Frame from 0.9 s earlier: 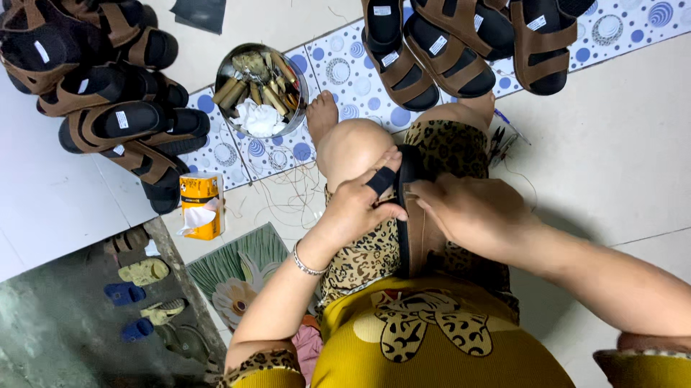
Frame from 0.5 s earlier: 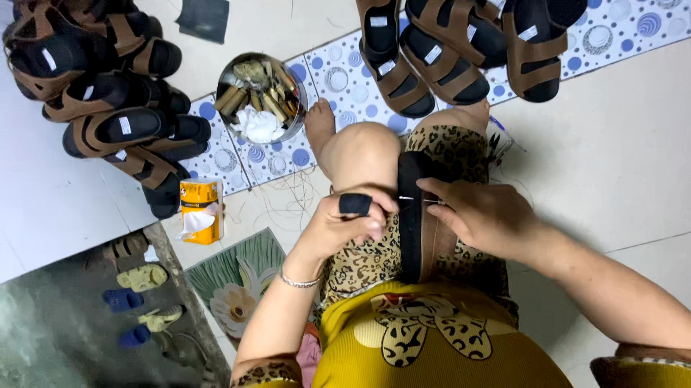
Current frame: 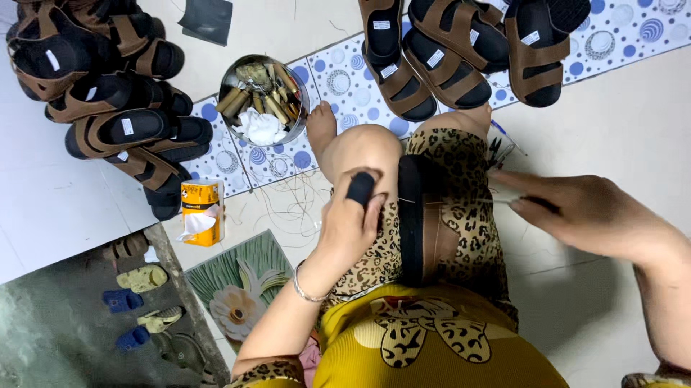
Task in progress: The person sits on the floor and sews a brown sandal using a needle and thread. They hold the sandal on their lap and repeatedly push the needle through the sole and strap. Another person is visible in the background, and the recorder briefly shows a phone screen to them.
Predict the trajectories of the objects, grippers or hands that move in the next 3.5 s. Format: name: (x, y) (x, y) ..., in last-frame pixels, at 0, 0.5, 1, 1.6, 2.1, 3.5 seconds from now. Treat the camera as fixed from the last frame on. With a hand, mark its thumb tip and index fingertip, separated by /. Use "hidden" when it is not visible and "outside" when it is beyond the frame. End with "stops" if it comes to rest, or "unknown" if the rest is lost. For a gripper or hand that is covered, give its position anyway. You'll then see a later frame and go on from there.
sewing awl needle with handle: (534, 202) (471, 227) (666, 104) (462, 233) (453, 201) (428, 195)
thin sewing thread: (443, 207) (431, 208) (430, 200) (425, 198) (421, 197) (436, 221)
left hand: (389, 207)/(389, 194) (438, 240)/(427, 257) (393, 239)/(393, 252) (345, 85)/(367, 87) (381, 177)/(381, 149) (387, 212)/(392, 210)
right hand: (506, 211)/(476, 180) (456, 210)/(432, 210) (622, 90)/(629, 83) (461, 203)/(455, 225) (456, 195)/(475, 216) (435, 209)/(423, 180)

